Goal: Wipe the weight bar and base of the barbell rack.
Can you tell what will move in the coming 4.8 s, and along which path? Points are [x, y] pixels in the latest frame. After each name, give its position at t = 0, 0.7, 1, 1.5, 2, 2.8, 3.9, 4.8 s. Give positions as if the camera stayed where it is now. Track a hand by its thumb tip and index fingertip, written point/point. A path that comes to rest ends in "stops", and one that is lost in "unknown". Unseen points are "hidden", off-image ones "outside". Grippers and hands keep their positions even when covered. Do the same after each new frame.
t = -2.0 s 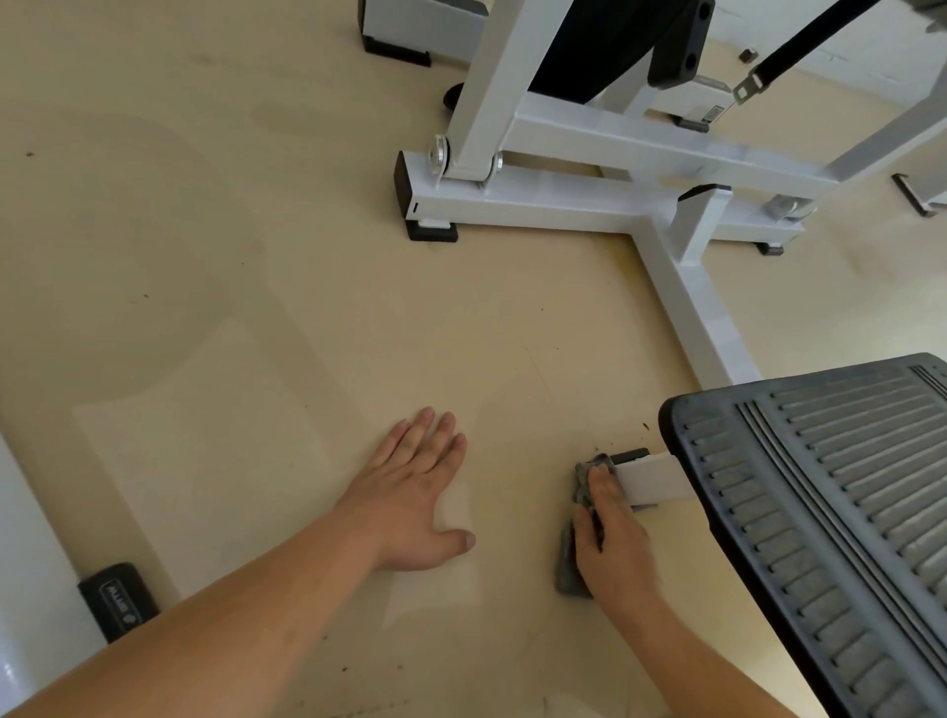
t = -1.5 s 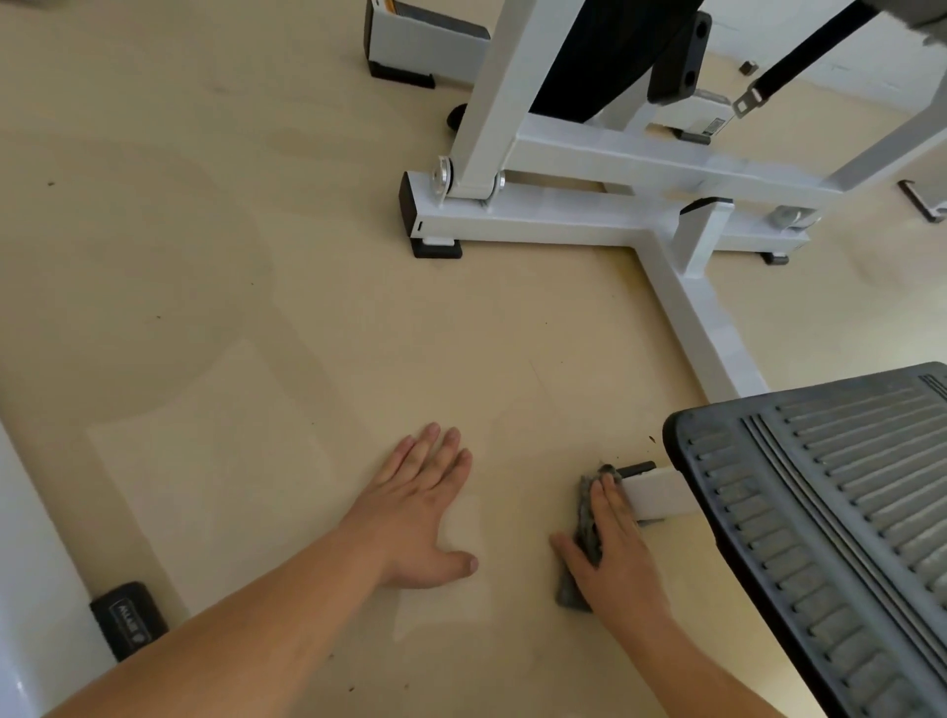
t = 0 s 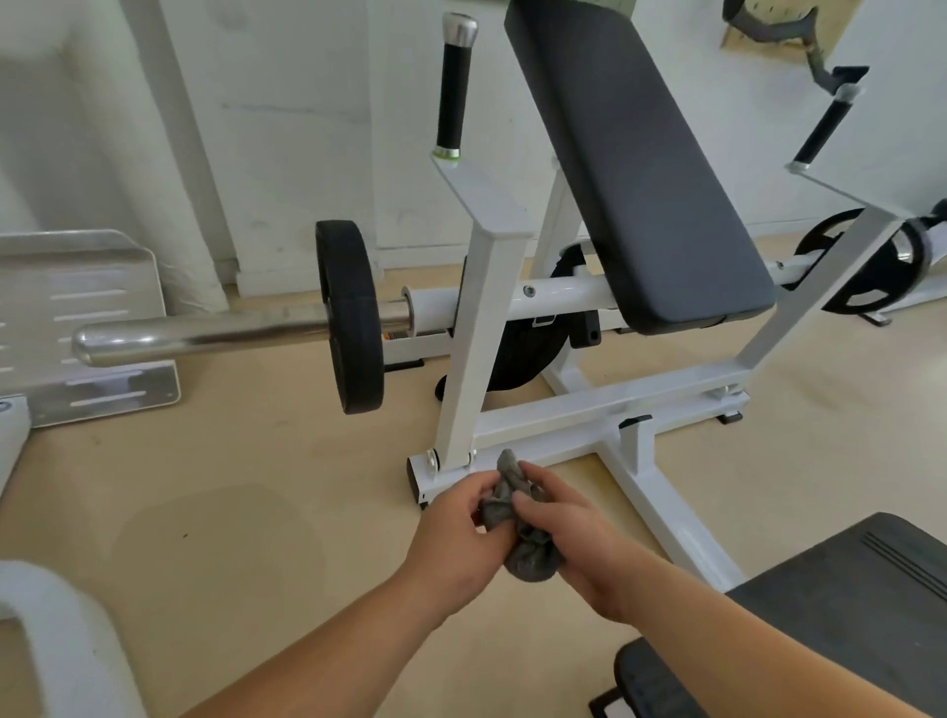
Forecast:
gray cleaning cloth: [521, 518] [570, 433] [525, 420] [504, 441] [517, 438] [481, 447] [575, 425] [602, 415]
left hand: [519, 518]/[526, 481] [510, 392]/[483, 364] [489, 388]/[466, 345] [486, 400]/[462, 353] [484, 436]/[453, 384] [486, 439]/[454, 380] [518, 436]/[494, 409] [526, 436]/[522, 416]
right hand: [514, 497]/[500, 471] [580, 401]/[566, 386] [534, 395]/[524, 380] [506, 428]/[497, 404] [519, 427]/[515, 396] [478, 436]/[477, 413] [571, 412]/[575, 385] [604, 401]/[606, 375]

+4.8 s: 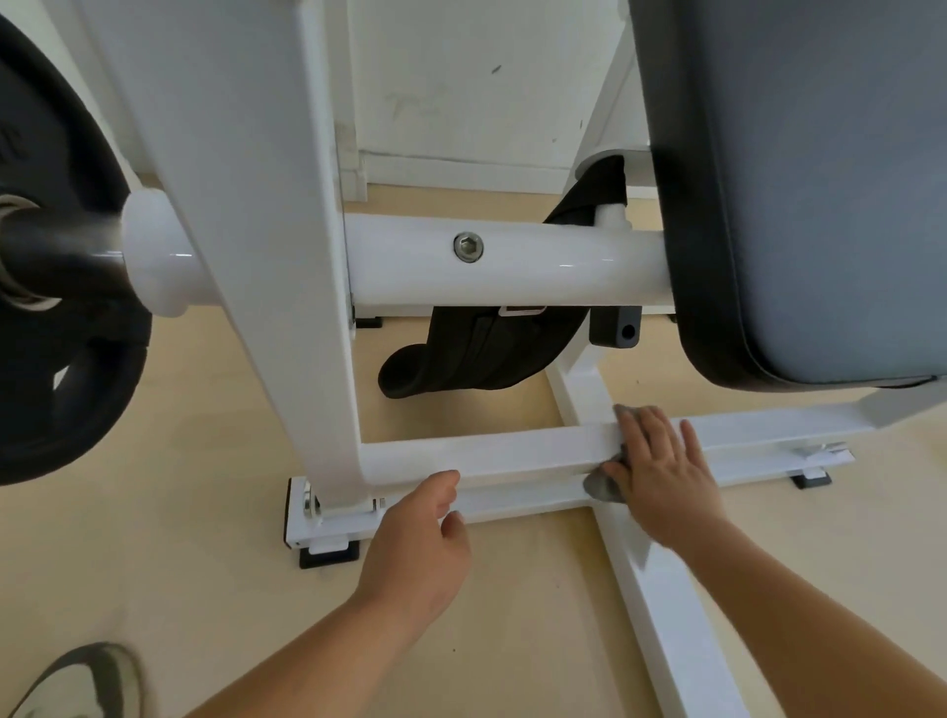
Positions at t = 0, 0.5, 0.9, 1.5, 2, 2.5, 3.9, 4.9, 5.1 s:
gray cleaning cloth: [607, 477] [547, 458] [476, 484] [489, 485] [410, 479] [520, 506] [435, 541] [479, 570] [501, 547]
left hand: [450, 512]/[457, 467] [417, 541]/[434, 497] [351, 570]/[373, 558] [351, 555]/[380, 522] [348, 548]/[375, 508] [326, 546]/[356, 510] [335, 646]/[347, 570] [311, 656]/[313, 582] [332, 645]/[331, 573]
right hand: [614, 455]/[630, 408] [513, 477]/[541, 420] [507, 480]/[487, 405] [497, 483]/[495, 418] [402, 499]/[420, 438] [522, 488]/[544, 432] [434, 527]/[459, 484] [496, 548]/[506, 492] [527, 528]/[552, 489]

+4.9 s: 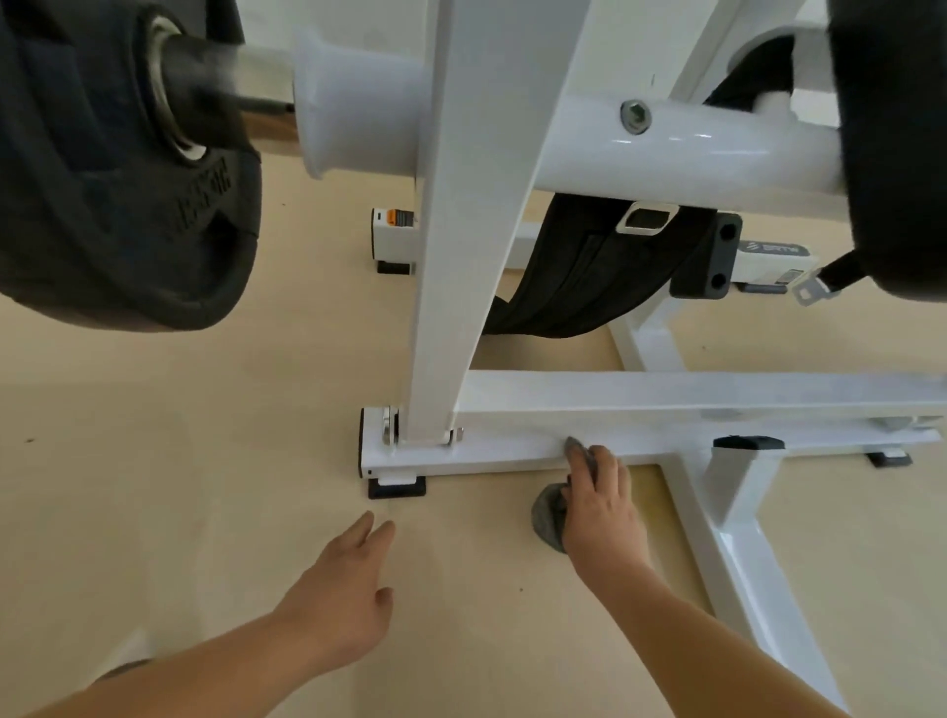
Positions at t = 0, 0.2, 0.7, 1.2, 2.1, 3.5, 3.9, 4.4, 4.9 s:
gray cleaning cloth: [553, 511] [575, 491] [547, 456] [544, 454] [361, 488] [363, 433] [383, 431] [422, 404] [429, 362]
left hand: [390, 575]/[389, 507] [408, 568]/[404, 501] [387, 570]/[388, 500] [377, 566]/[376, 495] [385, 514]/[399, 468] [372, 457]/[369, 413] [367, 417]/[374, 395] [403, 376]/[397, 340] [398, 304]/[399, 273]
right hand: [572, 491]/[584, 435] [605, 473]/[631, 437] [502, 433]/[583, 441] [512, 432]/[574, 442] [333, 490]/[350, 464] [479, 421]/[487, 399] [483, 420]/[483, 399] [482, 419]/[482, 402] [495, 411]/[489, 374]

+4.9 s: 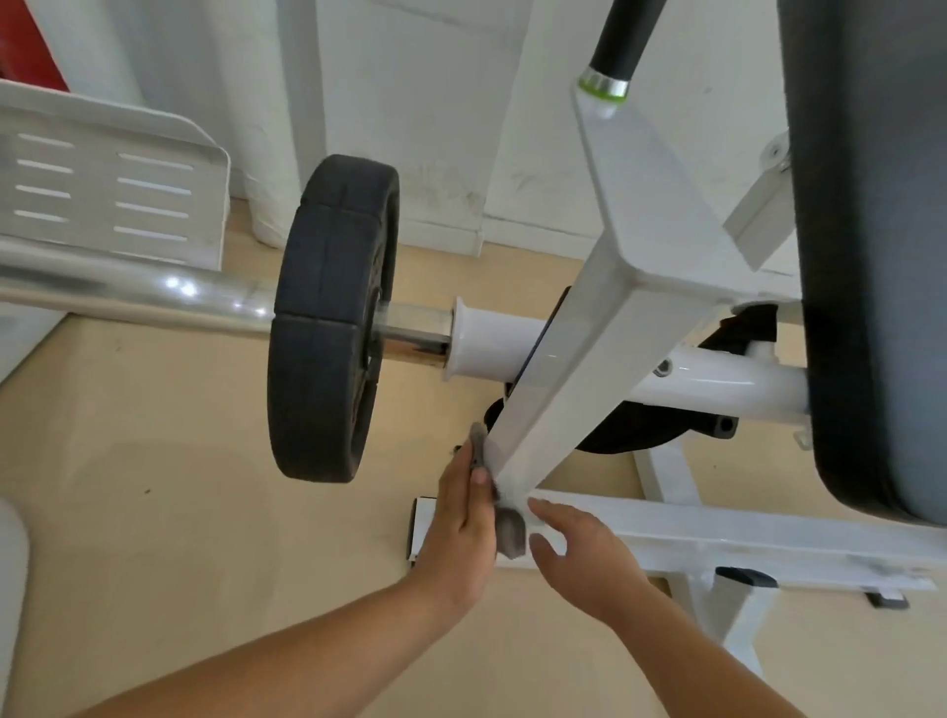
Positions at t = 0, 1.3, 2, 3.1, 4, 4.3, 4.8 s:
gray cleaning cloth: [497, 506] [622, 409] [620, 350] [657, 458] [550, 431] [587, 373] [544, 446]
left hand: [482, 465]/[478, 427] [611, 369]/[553, 290] [641, 347]/[594, 246] [552, 390]/[597, 372] [510, 350]/[502, 315] [493, 364]/[517, 340] [445, 431]/[451, 409]
right hand: [534, 534]/[529, 497] [654, 387]/[627, 343] [691, 345]/[635, 344] [740, 392]/[772, 369] [566, 396]/[659, 347] [602, 336]/[713, 302] [548, 412]/[619, 381]

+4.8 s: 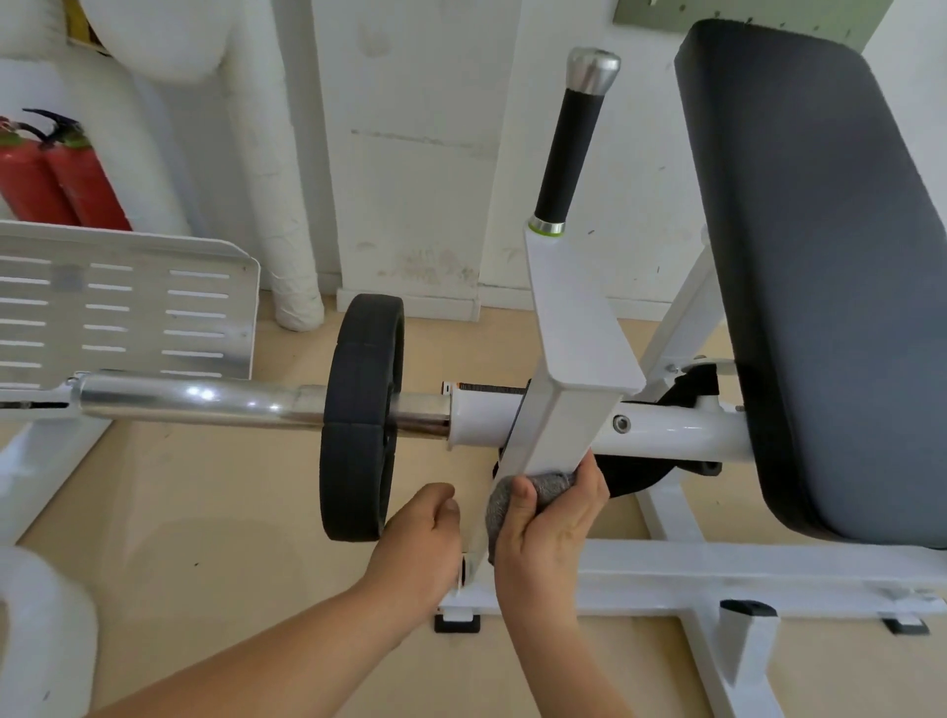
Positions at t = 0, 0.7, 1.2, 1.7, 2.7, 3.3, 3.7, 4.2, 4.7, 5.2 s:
gray cleaning cloth: [527, 500] [499, 565] [517, 584] [650, 491] [596, 440] [651, 446] [686, 449] [674, 448] [651, 443] [671, 344]
left hand: [451, 494]/[456, 474] [459, 561]/[477, 557] [456, 577]/[471, 563] [560, 444]/[555, 488] [626, 343]/[610, 293] [618, 345]/[608, 297] [610, 341]/[602, 301] [609, 341]/[605, 300] [606, 340]/[601, 303] [610, 343]/[589, 263]
right hand: [526, 474]/[582, 444] [491, 557]/[521, 513] [503, 577]/[513, 540] [623, 489]/[657, 432] [574, 449]/[573, 389] [642, 431]/[632, 395] [593, 431]/[587, 390] [591, 431]/[580, 395] [576, 441]/[565, 391] [710, 300]/[688, 273]

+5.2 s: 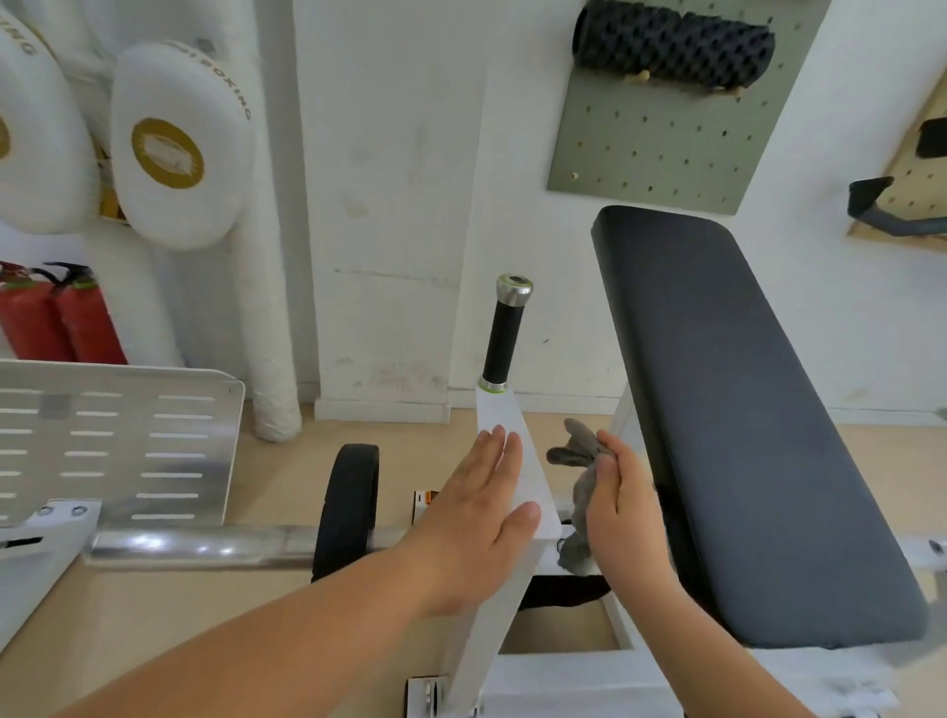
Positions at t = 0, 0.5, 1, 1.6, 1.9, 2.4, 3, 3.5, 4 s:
gray cleaning cloth: [582, 489] [480, 395] [482, 394] [489, 394] [490, 439] [495, 412] [214, 75] [268, 52] [325, 76]
left hand: [531, 499]/[515, 432] [404, 463]/[411, 449] [398, 464]/[387, 438] [395, 469]/[392, 442] [393, 471]/[395, 436] [410, 474]/[397, 431] [250, 14]/[299, 98] [313, 43]/[302, 65] [345, 72]/[343, 86]
right hand: [605, 456]/[590, 432] [470, 403]/[484, 377] [467, 415]/[478, 381] [468, 422]/[480, 385] [469, 479]/[481, 424] [465, 441]/[473, 404] [283, 44]/[233, 84] [455, 105]/[469, 146] [476, 236]/[478, 242]

